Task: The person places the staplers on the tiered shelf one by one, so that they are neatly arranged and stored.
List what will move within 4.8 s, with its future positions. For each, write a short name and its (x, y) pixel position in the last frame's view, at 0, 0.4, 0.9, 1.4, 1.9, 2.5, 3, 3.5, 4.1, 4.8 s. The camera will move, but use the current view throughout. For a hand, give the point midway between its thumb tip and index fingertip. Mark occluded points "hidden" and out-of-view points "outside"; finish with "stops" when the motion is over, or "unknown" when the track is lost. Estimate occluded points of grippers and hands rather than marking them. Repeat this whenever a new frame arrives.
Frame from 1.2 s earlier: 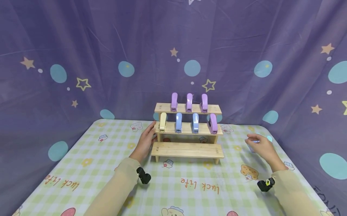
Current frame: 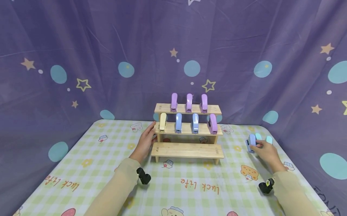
blue stapler: (251, 143) (250, 142) (249, 143) (248, 144) (244, 144) (236, 145) (225, 147) (210, 149) (188, 147) (173, 145)
right hand: (249, 143) (247, 143) (246, 144) (244, 147) (240, 147) (233, 147) (222, 150) (207, 152) (185, 151) (169, 149)

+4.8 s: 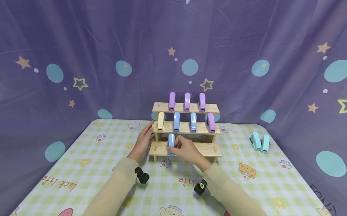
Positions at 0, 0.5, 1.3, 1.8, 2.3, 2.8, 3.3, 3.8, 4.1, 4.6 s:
right hand: (167, 148) (165, 148) (164, 146) (171, 147) (188, 147) (209, 145) (232, 138) (250, 134) (251, 136) (253, 138)

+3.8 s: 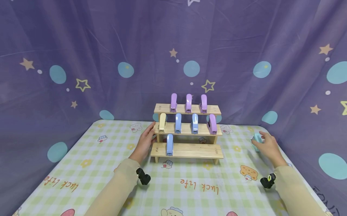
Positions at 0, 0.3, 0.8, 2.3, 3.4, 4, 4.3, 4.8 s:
mint green stapler: (258, 141) (257, 141) (257, 141) (252, 144) (232, 144) (219, 148) (210, 147) (198, 148)
right hand: (251, 136) (252, 137) (254, 140) (246, 145) (227, 143) (216, 148) (207, 148) (194, 149)

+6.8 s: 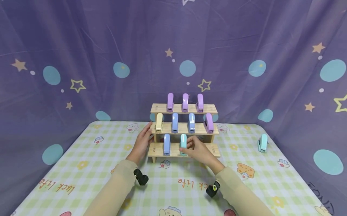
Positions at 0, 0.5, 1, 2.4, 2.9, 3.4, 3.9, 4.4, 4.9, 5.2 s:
mint green stapler: (263, 143) (263, 143) (263, 143) (262, 143) (263, 143) (262, 143) (262, 143) (260, 144) (248, 145) (240, 146)
right hand: (179, 146) (186, 144) (204, 144) (261, 140) (261, 142) (260, 143) (260, 143) (257, 144) (245, 145) (237, 147)

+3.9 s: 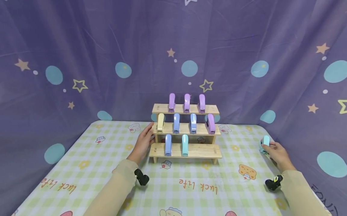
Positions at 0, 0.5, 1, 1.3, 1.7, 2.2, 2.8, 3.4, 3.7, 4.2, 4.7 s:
mint green stapler: (265, 145) (262, 145) (250, 147) (242, 147) (234, 146) (224, 146) (212, 148) (205, 147) (204, 147) stops
right hand: (262, 144) (259, 145) (247, 146) (239, 148) (231, 147) (221, 147) (210, 148) (202, 148) (201, 148) (200, 147) (199, 146)

